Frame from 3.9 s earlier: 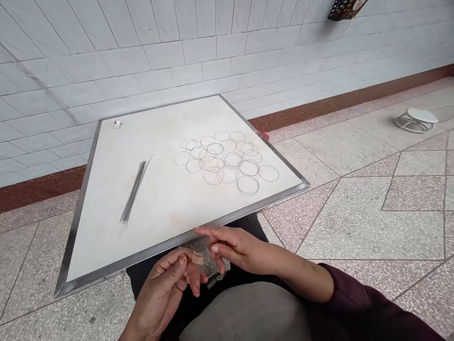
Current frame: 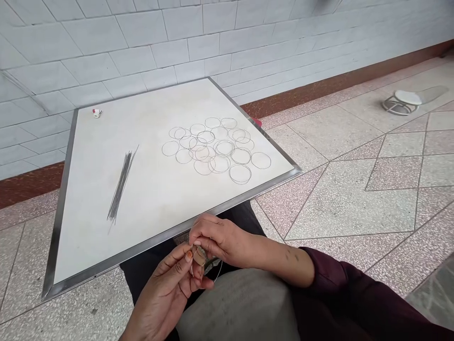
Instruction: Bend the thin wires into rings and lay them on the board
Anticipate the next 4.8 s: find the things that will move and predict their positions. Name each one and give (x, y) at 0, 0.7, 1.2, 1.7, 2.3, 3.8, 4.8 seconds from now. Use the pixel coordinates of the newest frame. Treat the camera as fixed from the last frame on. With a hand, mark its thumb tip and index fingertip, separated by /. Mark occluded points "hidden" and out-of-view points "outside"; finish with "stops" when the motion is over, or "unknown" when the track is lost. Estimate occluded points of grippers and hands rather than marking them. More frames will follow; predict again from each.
thin metal wire: (206, 264) (209, 259) (200, 247) (210, 256) (212, 256) (188, 251) (174, 234)
left hand: (193, 255)/(199, 250) (195, 251)/(195, 244) (188, 245)/(186, 242) (196, 249)/(195, 253) (199, 253)/(200, 255) (177, 259)/(178, 273) (166, 254)/(161, 255)
right hand: (196, 244)/(192, 248) (195, 238)/(190, 245) (205, 293)/(179, 232) (199, 237)/(192, 242) (199, 241)/(193, 246) (190, 224)/(194, 230) (189, 244)/(192, 248)

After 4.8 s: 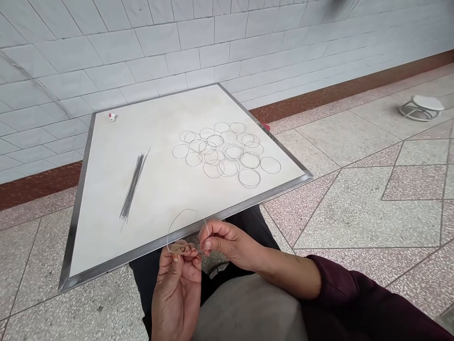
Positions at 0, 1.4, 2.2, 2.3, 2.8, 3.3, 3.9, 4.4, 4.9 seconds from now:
left hand: (179, 252)/(175, 254) (184, 249)/(181, 250) (183, 242)/(181, 244) (183, 241)/(181, 244) (179, 242)/(176, 245) (176, 245)/(171, 247) (176, 241)/(172, 245) (175, 243)/(171, 247) (177, 247)/(173, 249)
right hand: (203, 244)/(205, 248) (200, 254)/(198, 253) (199, 243)/(202, 241) (199, 244)/(203, 240) (199, 243)/(204, 241) (202, 242)/(205, 238) (203, 234)/(205, 234) (202, 237)/(198, 226) (205, 232)/(201, 231)

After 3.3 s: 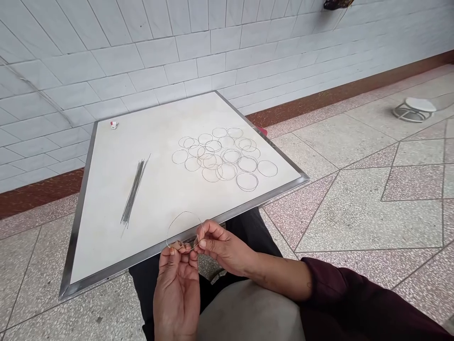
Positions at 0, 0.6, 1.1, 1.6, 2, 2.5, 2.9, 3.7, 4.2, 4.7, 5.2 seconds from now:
thin metal wire: (184, 232) (184, 232) (185, 235) (188, 238) (187, 240) (190, 237) (192, 237) (206, 244) (208, 245) (215, 263) (216, 267)
left hand: (176, 249)/(171, 250) (176, 244)/(172, 248) (175, 246)/(172, 250) (177, 250)/(173, 252) (176, 251)/(171, 251) (177, 251)/(172, 248) (181, 248)/(178, 251) (192, 253)/(194, 255) (196, 254)/(201, 258) (199, 260)/(207, 278) (205, 264)/(205, 277)
right hand: (200, 244)/(204, 241) (201, 237)/(204, 236) (201, 239)/(197, 229) (203, 235)/(200, 234) (204, 242)/(201, 237) (206, 237)/(209, 236) (208, 239)/(206, 225) (203, 277)/(197, 219) (206, 282)/(197, 223) (204, 250)/(199, 249) (205, 257)/(200, 257)

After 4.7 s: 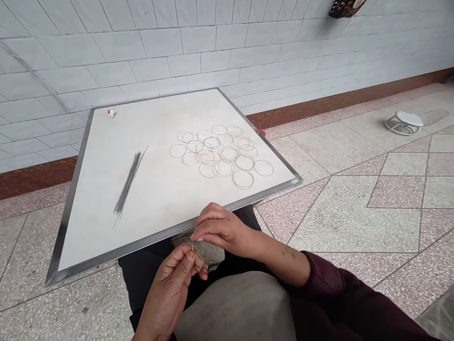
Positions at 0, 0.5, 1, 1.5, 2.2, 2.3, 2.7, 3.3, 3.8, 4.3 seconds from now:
thin metal wire: (207, 253) (208, 257) (207, 260) (207, 261) (197, 239) stops
left hand: (192, 250)/(199, 268) (197, 254)/(197, 267) (198, 254)/(196, 262) (198, 255)/(199, 259) (181, 247)/(178, 250) (183, 247)/(180, 249) (186, 249)/(180, 247) (184, 249)/(181, 251) (179, 243)/(187, 237) (179, 243)/(187, 242)
right hand: (198, 240)/(193, 239) (198, 247)/(193, 248) (202, 250)/(193, 254) (201, 247)/(194, 252) (206, 290)/(192, 206) (201, 287)/(191, 206) (196, 281)/(192, 204) (197, 280)/(190, 213) (195, 267)/(195, 210) (196, 274)/(190, 209)

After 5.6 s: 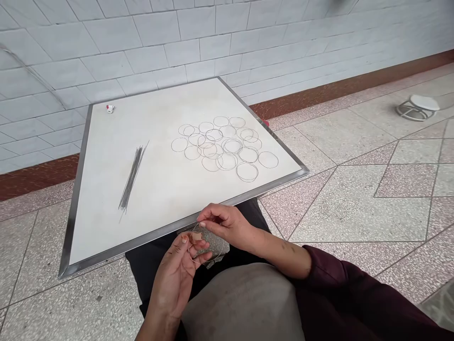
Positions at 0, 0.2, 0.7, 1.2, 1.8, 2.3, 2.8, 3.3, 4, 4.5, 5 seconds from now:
thin metal wire: (209, 242) (209, 247) (211, 250) (212, 252) (212, 249) (208, 252) (206, 249) (207, 247) (210, 249) (211, 250) (202, 240)
left hand: (188, 236)/(195, 237) (194, 238)/(197, 242) (196, 241)/(197, 244) (197, 243)/(197, 243) (194, 243)/(196, 248) (192, 241)/(194, 245) (192, 240)/(192, 242) (194, 242)/(193, 247) (195, 244)/(196, 247) (195, 246)/(195, 245) (186, 244)/(185, 245)
right hand: (201, 225)/(200, 226) (199, 232)/(197, 232) (199, 234)/(194, 235) (202, 230)/(195, 235) (202, 229)/(195, 233) (200, 234)/(192, 236) (198, 230)/(193, 232) (200, 226)/(198, 230) (199, 229)/(197, 234) (199, 231)/(196, 234) (202, 221)/(199, 220)

